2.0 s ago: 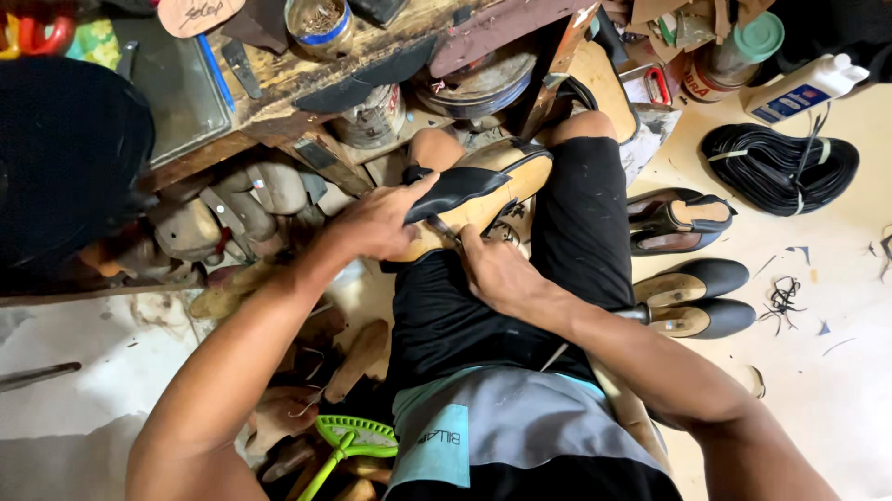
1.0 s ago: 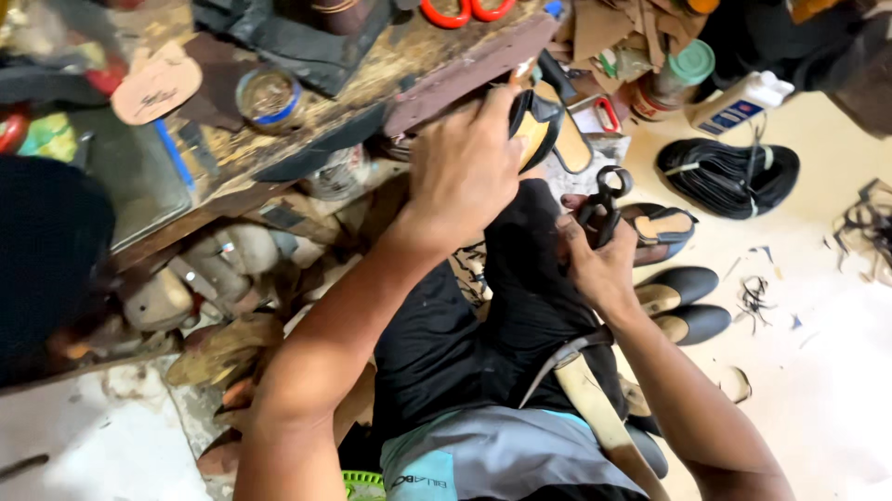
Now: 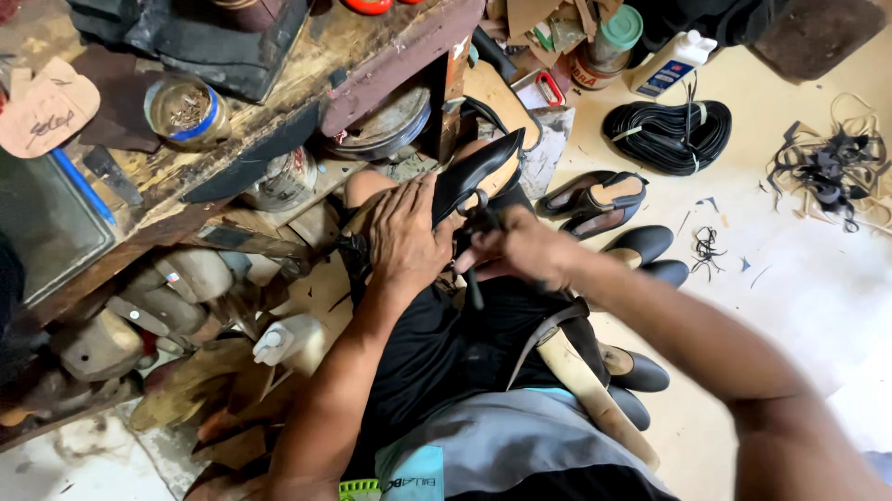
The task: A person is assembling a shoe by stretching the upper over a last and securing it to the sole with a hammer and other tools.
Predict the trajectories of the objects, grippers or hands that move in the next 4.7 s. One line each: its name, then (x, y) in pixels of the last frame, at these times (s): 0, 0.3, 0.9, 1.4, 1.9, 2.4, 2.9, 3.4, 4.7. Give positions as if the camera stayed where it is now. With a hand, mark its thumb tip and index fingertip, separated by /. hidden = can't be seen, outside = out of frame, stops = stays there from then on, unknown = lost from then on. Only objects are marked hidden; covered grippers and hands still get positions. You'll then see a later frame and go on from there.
black metal pincers: (478, 244) (485, 207) (475, 227) (459, 222) (462, 221) (476, 209) (461, 218) (465, 209) (474, 199)
left hand: (444, 218)/(435, 175) (441, 215)/(428, 171) (418, 226)/(438, 179) (426, 210)/(428, 168) (424, 196)/(424, 153) (438, 215)/(436, 162) (428, 203)/(434, 159) (433, 197)/(427, 156) (437, 194)/(431, 158)
right hand: (473, 237)/(466, 244) (496, 228)/(507, 223) (494, 267)/(491, 207) (483, 229)/(475, 201) (485, 236)/(480, 204) (483, 240)/(484, 202) (496, 224)/(490, 190) (489, 210)/(487, 182) (507, 219)/(503, 207)

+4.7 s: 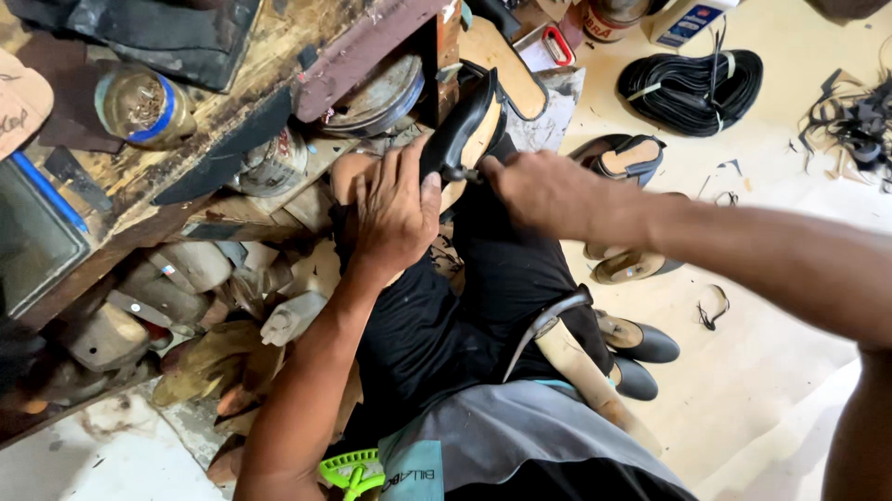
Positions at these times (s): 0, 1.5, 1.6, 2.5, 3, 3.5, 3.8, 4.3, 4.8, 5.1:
wooden shoe last with black leather upper: (453, 150) (469, 148) (471, 147) (461, 190) (454, 205) (460, 200) (454, 191) (451, 196) (452, 196) (452, 203)
cobbler's hammer with pale wooden handle: (573, 362) (573, 362) (573, 362) (573, 362) (575, 346) (585, 256) (523, 235) (492, 199) (495, 230) (520, 231)
left hand: (434, 176)/(427, 134) (465, 158)/(449, 130) (466, 157)/(450, 130) (466, 187)/(431, 171) (408, 224)/(413, 194) (443, 216)/(420, 173) (441, 211)/(417, 168) (445, 199)/(417, 159) (373, 180)/(406, 147) (370, 184)/(403, 150)
right hand: (513, 198)/(509, 184) (509, 197)/(503, 181) (509, 196)/(503, 178) (349, 6)/outside (569, 369)/(563, 322) (585, 301)/(566, 241) (502, 233)/(493, 201) (493, 207)/(472, 189) (509, 246)/(505, 227) (501, 243)/(505, 215)

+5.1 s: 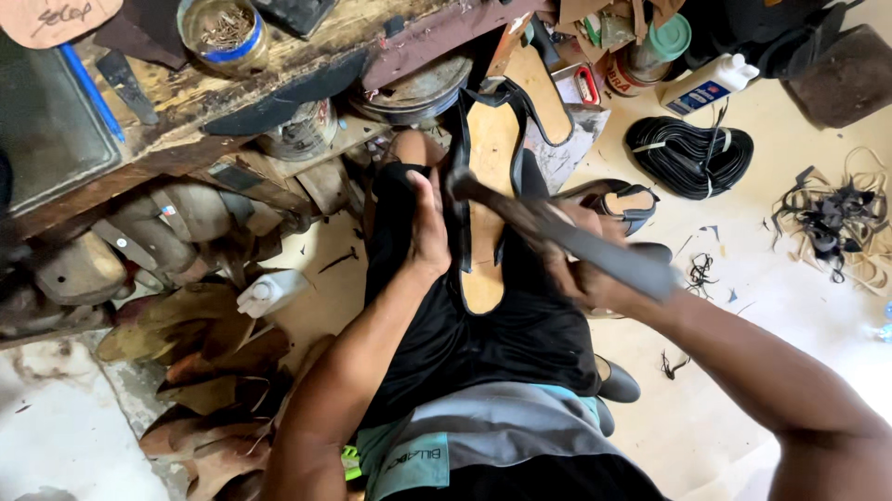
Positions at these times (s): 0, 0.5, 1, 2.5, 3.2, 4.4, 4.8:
wooden shoe last with black leather upper: (486, 198) (481, 211) (487, 200) (481, 191) (482, 186) (489, 185) (448, 199)
cobbler's hammer with pale wooden handle: (555, 234) (553, 202) (528, 240) (551, 278) (550, 228) (583, 381) (583, 381)
left hand: (416, 160)/(447, 138) (465, 218)/(439, 175) (493, 226)/(436, 159) (399, 172)/(442, 149) (420, 161)/(456, 145) (465, 179)/(460, 154) (357, 211)/(346, 174)
right hand: (533, 243)/(540, 217) (549, 238)/(558, 218) (546, 251)/(549, 240) (567, 313)/(544, 260) (544, 246)/(541, 226) (555, 317)/(566, 253) (518, 214)/(527, 154)

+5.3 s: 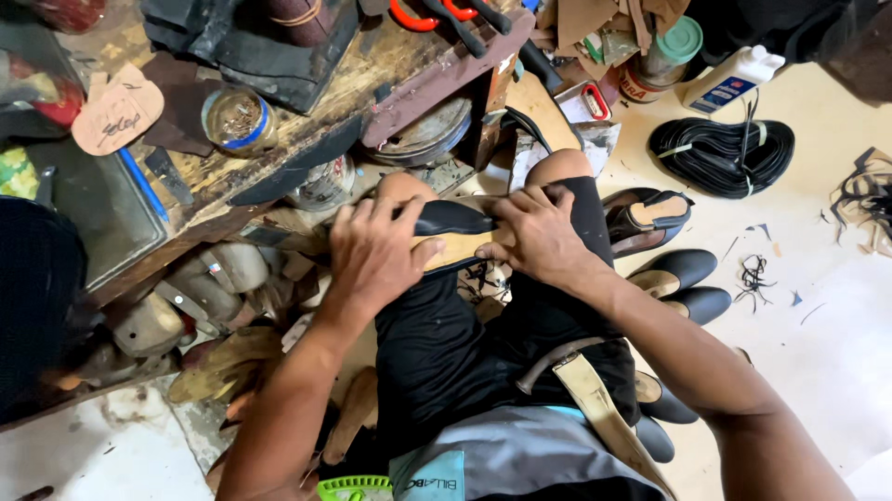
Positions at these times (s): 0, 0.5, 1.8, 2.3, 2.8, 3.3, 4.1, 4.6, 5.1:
wooden shoe last with black leather upper: (453, 234) (459, 228) (473, 216) (456, 223) (446, 247) (440, 248) (455, 237) (462, 232) (469, 234)
black metal pincers: (464, 19) (464, 19) (481, 281) (488, 276) (466, 295) (453, 294) (464, 276) (473, 259) (491, 251)
left hand: (442, 243)/(415, 203) (442, 237)/(429, 202) (447, 253)/(449, 203) (429, 263)/(435, 203) (422, 279)/(446, 223) (424, 272)/(439, 227) (437, 258)/(440, 213) (449, 244)/(455, 204) (467, 230)/(472, 198)
right hand: (468, 259)/(486, 209) (472, 239)/(481, 210) (469, 287)/(463, 310) (469, 283)/(481, 312) (455, 300)/(459, 327) (474, 302)/(472, 277) (480, 284)/(477, 266) (493, 273)/(491, 254) (508, 268)/(507, 244)

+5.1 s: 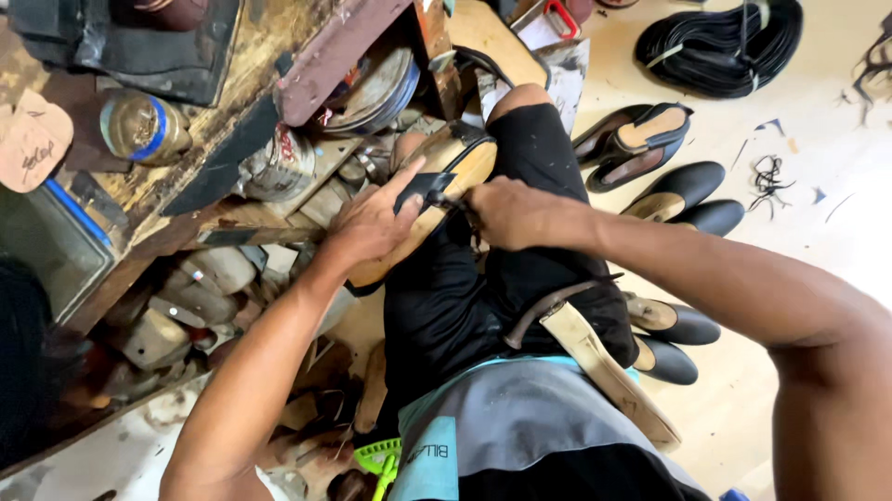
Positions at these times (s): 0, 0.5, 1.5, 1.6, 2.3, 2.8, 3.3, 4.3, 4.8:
wooden shoe last with black leather upper: (425, 198) (427, 200) (425, 219) (455, 219) (467, 217) (464, 216) (470, 213) stops
black metal pincers: (460, 209) (463, 200) outside stops
cobbler's hammer with pale wooden handle: (591, 355) (591, 355) (591, 355) (580, 344) (513, 190) (501, 171) (545, 228) (495, 297) (493, 270)
left hand: (419, 194)/(423, 158) (428, 189)/(427, 153) (431, 208)/(420, 150) (452, 211)/(428, 159) (485, 216)/(422, 162) (460, 206)/(424, 152) (402, 187)/(433, 156) (388, 188)/(425, 158) (403, 177)/(426, 154)
right hand: (481, 224)/(476, 198) (491, 217)/(488, 204) (505, 280)/(514, 271) (560, 346)/(571, 328) (534, 214)/(550, 212) (530, 222)/(538, 201) (550, 270)/(552, 255) (544, 279)/(511, 260) (549, 288)/(533, 257)

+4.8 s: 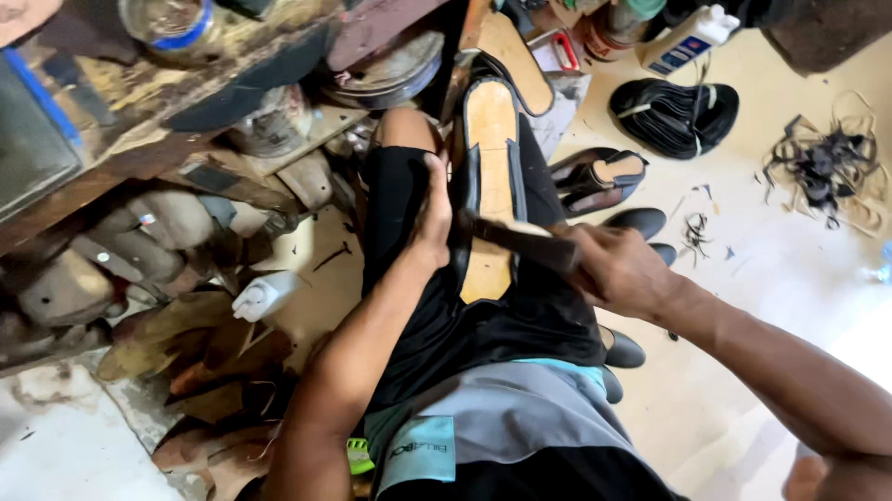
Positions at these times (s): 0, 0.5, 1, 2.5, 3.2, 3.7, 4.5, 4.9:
wooden shoe last with black leather upper: (488, 188) (484, 197) (486, 197) (436, 241) (382, 217) (434, 194) (502, 192) (515, 185)
cobbler's hammer with pale wooden handle: (532, 242) (575, 225) (532, 149) (592, 345) stops
left hand: (436, 142)/(451, 129) (434, 165)/(442, 164) (440, 150)/(436, 146) (404, 246)/(422, 203) (353, 204)/(369, 187) (438, 193)/(407, 149) (490, 146)/(484, 123) (537, 148)/(533, 107)
right hand: (566, 274)/(555, 242) (562, 236)/(561, 228) (544, 205)/(553, 177) (444, 257)/(468, 174) (455, 300)/(450, 209) (495, 185)/(494, 164) (500, 131)/(518, 90) (541, 133)/(544, 131)

